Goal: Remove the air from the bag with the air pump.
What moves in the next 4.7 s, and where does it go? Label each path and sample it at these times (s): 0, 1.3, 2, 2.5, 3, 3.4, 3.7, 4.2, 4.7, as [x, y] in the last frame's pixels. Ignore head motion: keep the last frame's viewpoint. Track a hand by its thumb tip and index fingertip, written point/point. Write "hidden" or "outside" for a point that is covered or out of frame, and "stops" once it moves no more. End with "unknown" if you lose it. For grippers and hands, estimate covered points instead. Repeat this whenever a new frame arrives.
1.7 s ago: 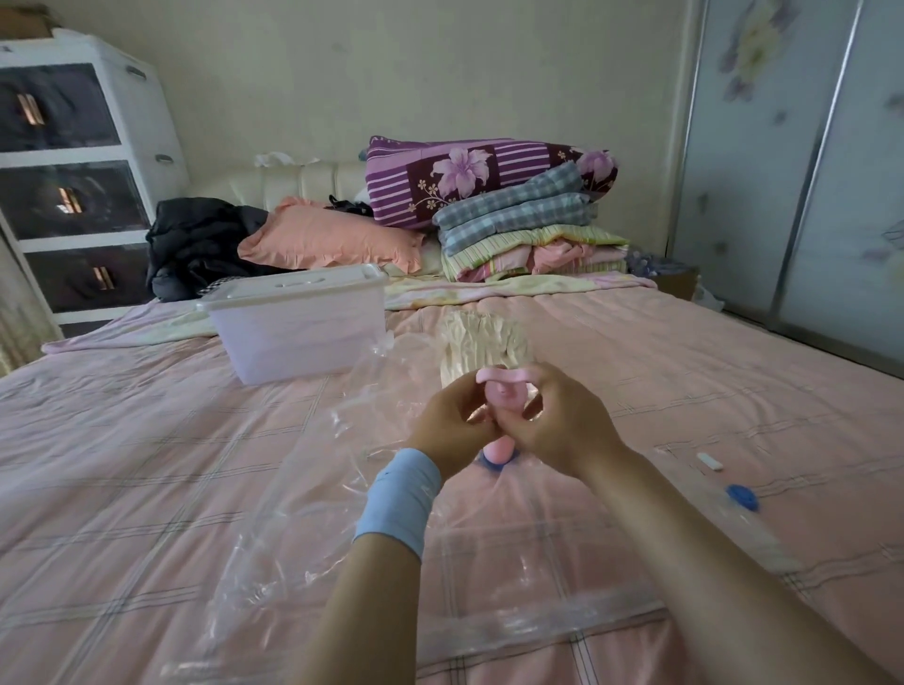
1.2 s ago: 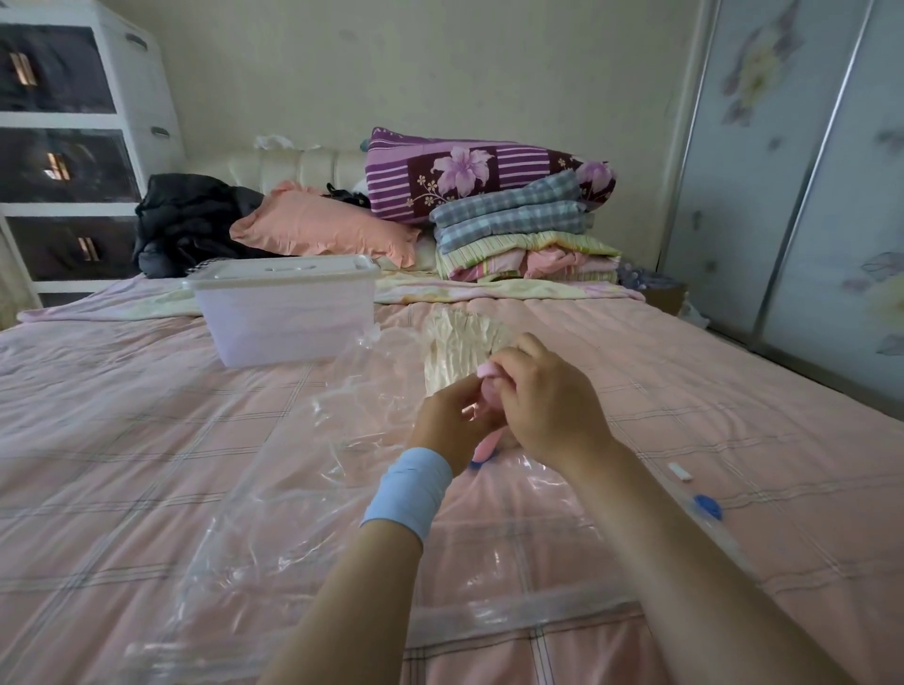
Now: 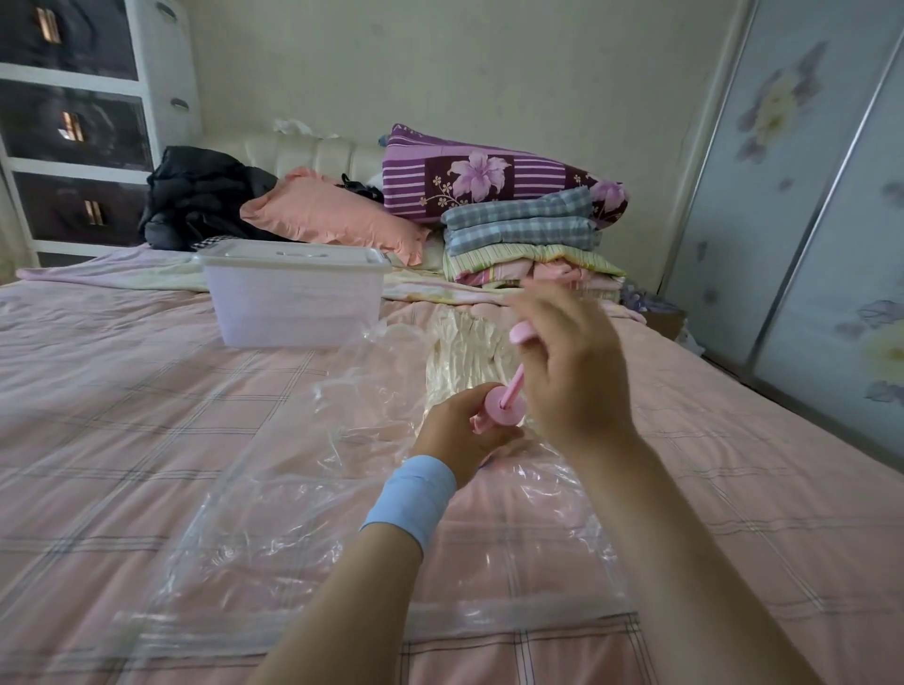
left hand: [522, 432]/[519, 404] [513, 425]/[511, 395] [515, 430]/[516, 409] [510, 437]/[513, 420] [520, 430]/[517, 402] [518, 439]/[512, 434] [526, 430]/[522, 398] [506, 439]/[510, 431] [515, 428]/[512, 394]
right hand: [527, 330]/[510, 300] [521, 321]/[516, 319] [512, 361]/[502, 361] [505, 405]/[490, 382] [561, 311]/[549, 316] [513, 406]/[504, 397] [528, 338]/[532, 342] [508, 411]/[489, 402] [544, 292]/[527, 285]

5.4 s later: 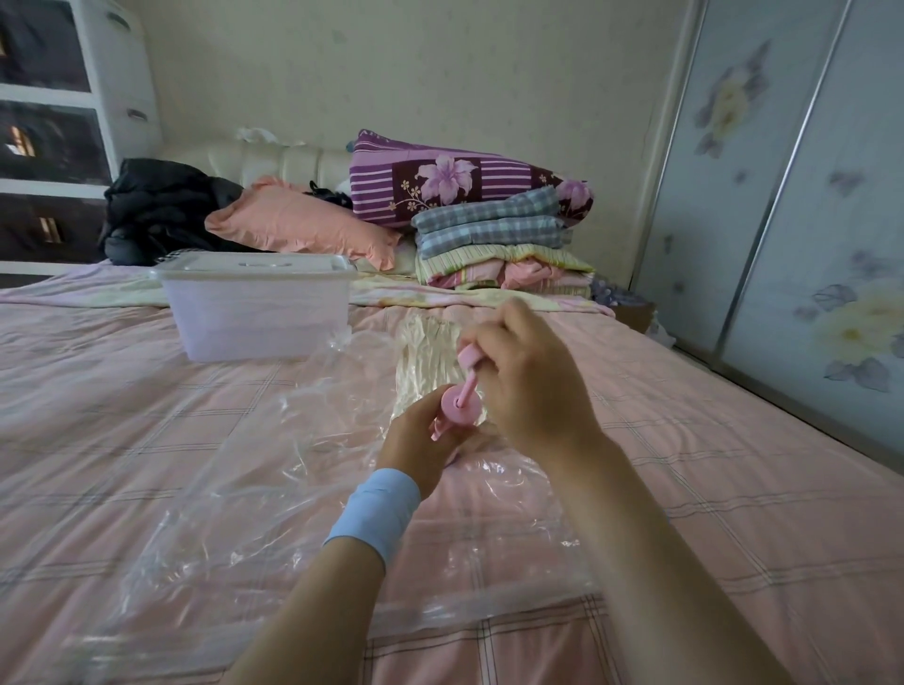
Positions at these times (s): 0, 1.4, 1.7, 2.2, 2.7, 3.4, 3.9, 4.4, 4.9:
pink hand air pump: [460, 407] [447, 420] [453, 406] [446, 423] [451, 410] [453, 412] [449, 411] [456, 409] [448, 403]
left hand: [474, 425]/[473, 396] [463, 436]/[460, 429] [469, 424]/[466, 401] [459, 443]/[460, 431] [467, 428]/[465, 397] [468, 428]/[470, 417] [467, 432]/[469, 409] [449, 444]/[464, 408] [455, 439]/[451, 404]
right hand: [479, 348]/[470, 343] [456, 402]/[444, 395] [463, 326]/[451, 323] [453, 408]/[445, 398] [463, 297]/[454, 291] [461, 375]/[453, 379] [462, 344]/[440, 335] [427, 428]/[470, 377] [435, 419]/[455, 379]

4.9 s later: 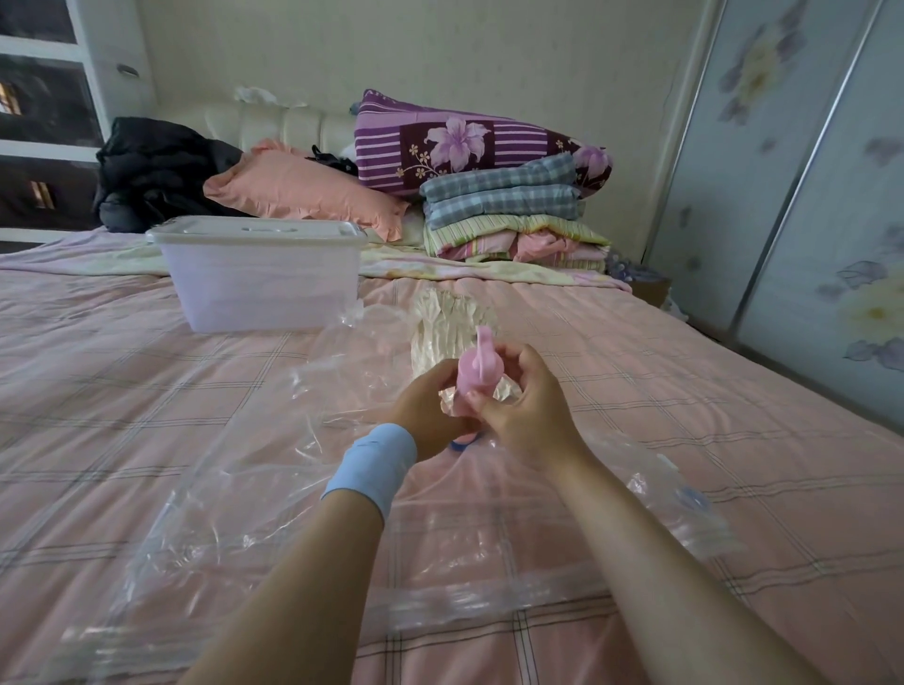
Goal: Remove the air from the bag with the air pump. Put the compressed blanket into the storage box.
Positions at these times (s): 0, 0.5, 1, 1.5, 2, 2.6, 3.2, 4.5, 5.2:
pink hand air pump: [477, 379] [481, 386] [484, 386] [483, 384] [502, 345] [603, 427] [645, 446] stops
blue valve cap: [692, 499] [692, 499] [692, 499] [692, 499] [692, 499] [694, 499] [696, 499] [456, 447] [452, 446]
left hand: [483, 417]/[477, 380] [470, 418]/[478, 406] [480, 428]/[475, 400] [483, 426]/[476, 390] [509, 381]/[488, 356] [606, 428]/[605, 409] [627, 452]/[627, 410] [464, 470]/[445, 393] [451, 468]/[446, 393]
right hand: [463, 395]/[485, 352] [460, 408]/[468, 361] [455, 413]/[474, 372] [451, 407]/[482, 361] [502, 355]/[509, 317] [614, 404]/[608, 428] [698, 508]/[683, 495] [454, 459]/[458, 443] [440, 448]/[472, 431]

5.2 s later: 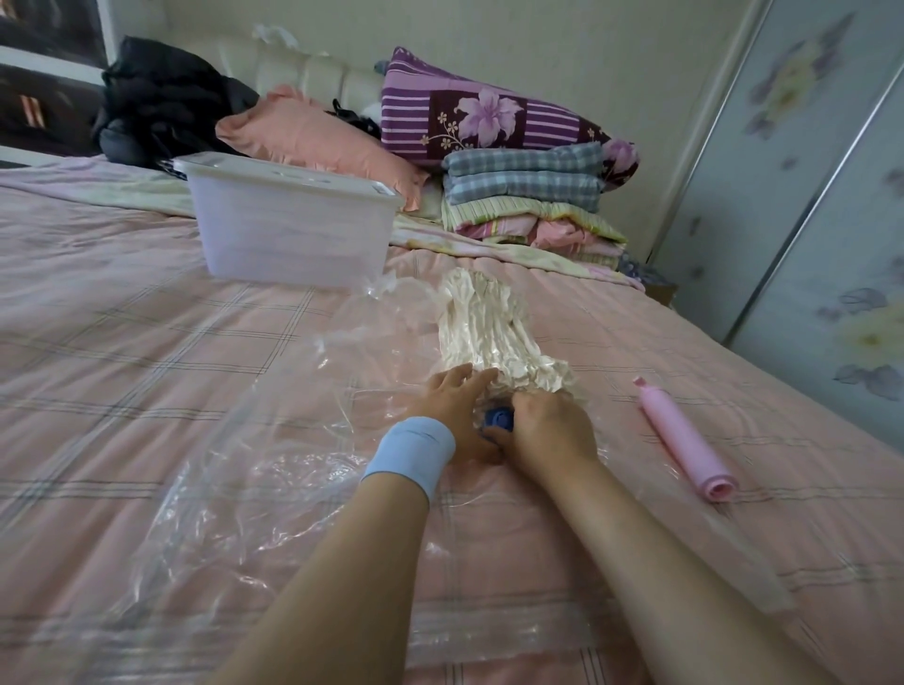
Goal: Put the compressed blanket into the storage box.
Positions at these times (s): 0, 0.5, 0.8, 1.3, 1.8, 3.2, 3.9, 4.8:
clear vacuum bag with cream blanket: [449, 459] [449, 459] [449, 459] [449, 459] [449, 459] [449, 459] [484, 405] [467, 350]
left hand: [500, 441]/[496, 366] [502, 447]/[498, 366] [500, 443]/[498, 365] [502, 445]/[494, 365] [500, 435]/[494, 363] [539, 450]/[534, 385] [508, 518]/[542, 448] [473, 377]/[476, 346]
right hand: [487, 421]/[517, 407] [505, 418]/[513, 414] [496, 419]/[503, 405] [500, 414]/[513, 413] [489, 412]/[520, 412] [544, 460]/[553, 381] [607, 475]/[598, 449] [530, 376]/[519, 335]

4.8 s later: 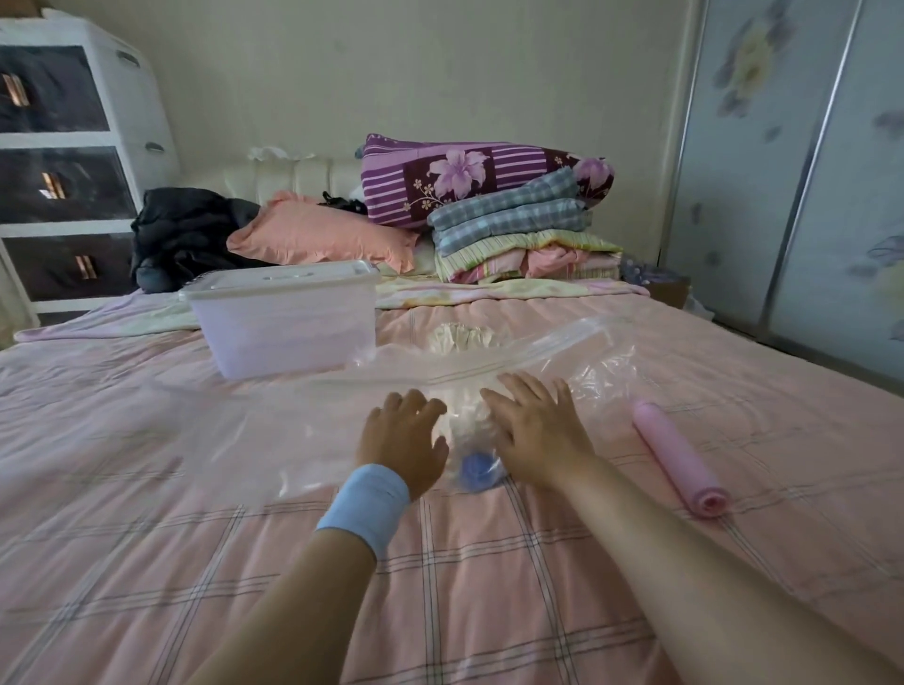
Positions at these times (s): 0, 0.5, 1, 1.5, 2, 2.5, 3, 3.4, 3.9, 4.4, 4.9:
clear vacuum bag with cream blanket: [445, 405] [454, 402] [454, 395] [457, 394] [435, 388] [374, 393] [315, 424] [313, 430] [371, 471] [420, 489] [422, 493]
left hand: [442, 435]/[443, 403] [453, 420]/[430, 391] [496, 431]/[498, 388] [525, 465]/[490, 380] [483, 394]/[425, 369] [324, 417]/[300, 455] [321, 447]/[305, 422] [305, 451]/[268, 429] [311, 474]/[315, 443] [348, 459]/[348, 426] [383, 471]/[366, 434]
right hand: [497, 422]/[483, 384] [488, 410]/[500, 380] [489, 412]/[505, 394] [543, 405]/[508, 382] [477, 368]/[547, 279] [345, 423]/[346, 357] [344, 444]/[317, 429] [400, 446]/[344, 409] [279, 543]/[309, 493] [363, 456]/[376, 407] [385, 466]/[403, 415]

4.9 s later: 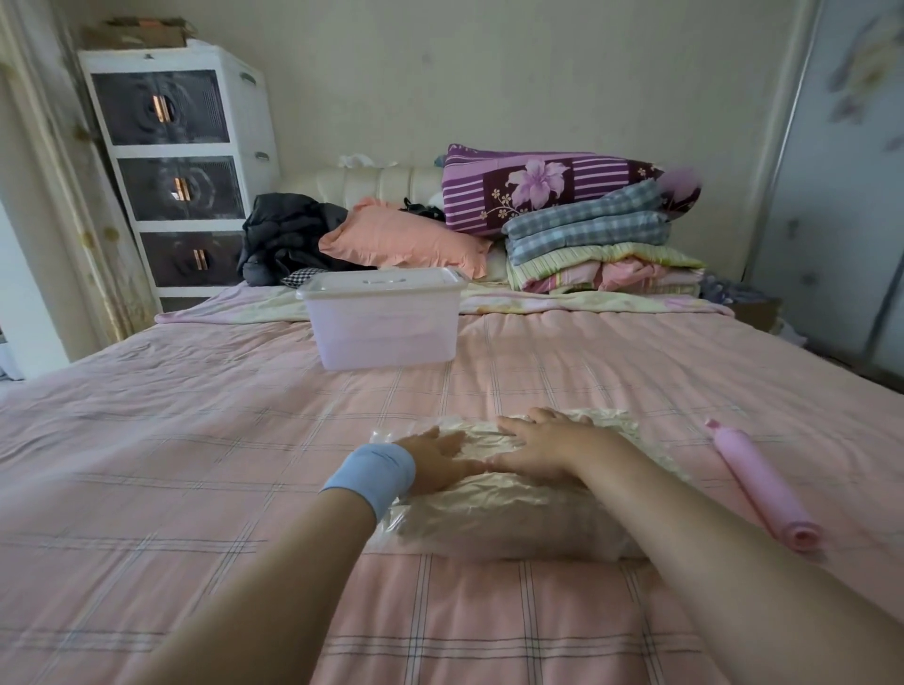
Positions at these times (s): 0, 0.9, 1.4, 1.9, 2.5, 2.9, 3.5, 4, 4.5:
clear vacuum bag with cream blanket: [523, 487] [484, 442] stops
translucent lidded storage box: [383, 318] [385, 305] [390, 305] [462, 331] [464, 339] [464, 341] [462, 338] [482, 339] [501, 336]
left hand: [483, 464]/[463, 429] [406, 313]/[395, 272] [398, 323]/[396, 290] [510, 319]/[496, 307] [543, 319]/[530, 308] [547, 326]/[537, 311] [530, 323]/[521, 303] [444, 309]/[415, 310] [396, 310]/[392, 316]
right hand: [486, 460]/[497, 417] [453, 309]/[429, 275] [447, 305]/[425, 294] [533, 325]/[516, 317] [573, 305]/[572, 307] [581, 306]/[582, 322] [541, 308]/[561, 284] [498, 345]/[446, 305] [421, 317]/[424, 300]

